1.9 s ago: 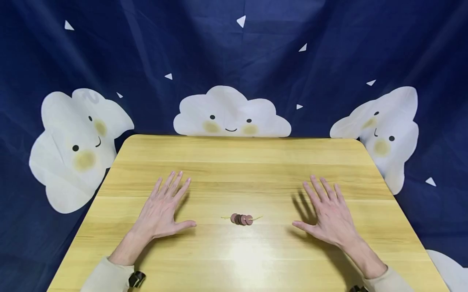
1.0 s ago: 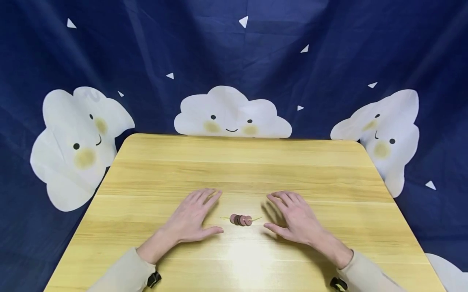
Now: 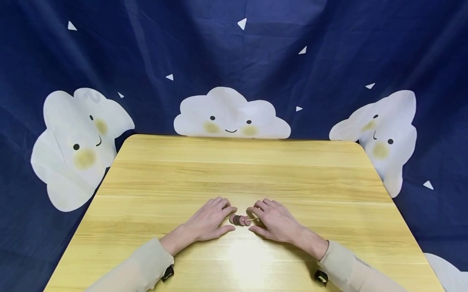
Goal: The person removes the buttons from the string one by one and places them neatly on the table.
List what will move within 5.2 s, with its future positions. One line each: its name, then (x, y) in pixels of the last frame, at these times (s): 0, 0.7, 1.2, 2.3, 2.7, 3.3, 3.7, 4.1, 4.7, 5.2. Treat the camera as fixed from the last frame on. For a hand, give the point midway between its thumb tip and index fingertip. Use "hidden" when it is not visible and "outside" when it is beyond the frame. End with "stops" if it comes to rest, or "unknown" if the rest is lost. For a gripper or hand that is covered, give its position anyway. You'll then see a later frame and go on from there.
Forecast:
yellow string threaded with buttons: (239, 220) (238, 220) (235, 215) (231, 194) (231, 191) stops
round pinkish-brown button: (247, 221) (245, 220) (240, 215) (237, 194) (236, 191) stops
left hand: (235, 220) (235, 224) (231, 218) (229, 197) (229, 193) (229, 193) (231, 192) (233, 193) stops
right hand: (247, 222) (246, 223) (243, 217) (238, 197) (237, 194) stops

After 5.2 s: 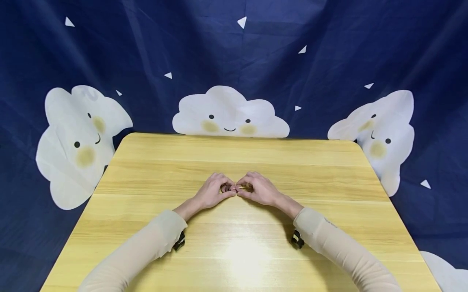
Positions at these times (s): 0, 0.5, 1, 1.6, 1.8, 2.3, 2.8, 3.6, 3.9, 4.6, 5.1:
round pinkish-brown button: (238, 189) (241, 189) (244, 188) (247, 186) (248, 186) (251, 186) (257, 185) (280, 183) (293, 184) (314, 187) (319, 188)
right hand: (236, 191) (238, 191) (241, 190) (245, 189) (246, 189) (250, 187) (255, 187) (279, 185) (291, 186) (313, 189) (318, 190)

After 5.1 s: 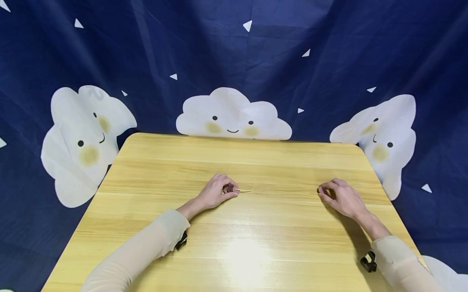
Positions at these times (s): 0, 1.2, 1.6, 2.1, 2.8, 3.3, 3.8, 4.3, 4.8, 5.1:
right hand: (320, 192) (311, 189) (293, 185) (270, 185) (247, 191) (241, 191) (242, 193) (244, 192) (243, 192) (240, 192)

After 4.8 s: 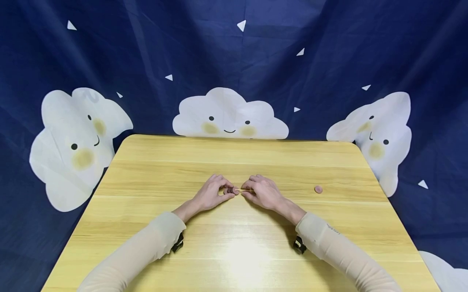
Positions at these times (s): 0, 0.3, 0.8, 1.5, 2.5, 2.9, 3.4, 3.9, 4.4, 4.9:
round pinkish-brown button: (235, 191) (235, 191) (235, 191) (236, 190) (242, 190) (245, 188) (249, 187) (252, 186) (255, 186) (261, 188)
right hand: (241, 193) (237, 192) (235, 194) (234, 194) (240, 193) (243, 192) (248, 190) (251, 189) (254, 189) (260, 191)

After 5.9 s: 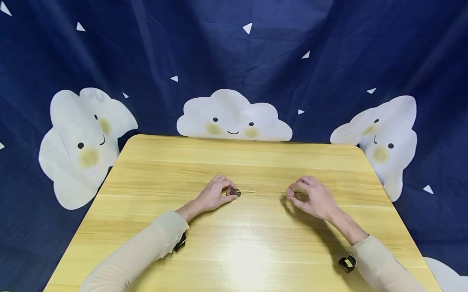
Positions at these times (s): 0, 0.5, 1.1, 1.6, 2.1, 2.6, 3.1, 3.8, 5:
round pinkish-brown button: (290, 192) (303, 191) (313, 191) stops
right hand: (289, 196) (303, 193) (313, 194) (314, 194) (314, 194) (313, 193) (312, 192) (293, 184) (253, 185)

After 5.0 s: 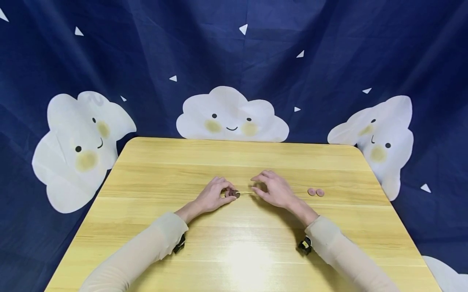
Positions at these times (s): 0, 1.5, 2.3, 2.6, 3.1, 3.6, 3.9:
right hand: (251, 186) (242, 195) (244, 195) (244, 195) (240, 195) stops

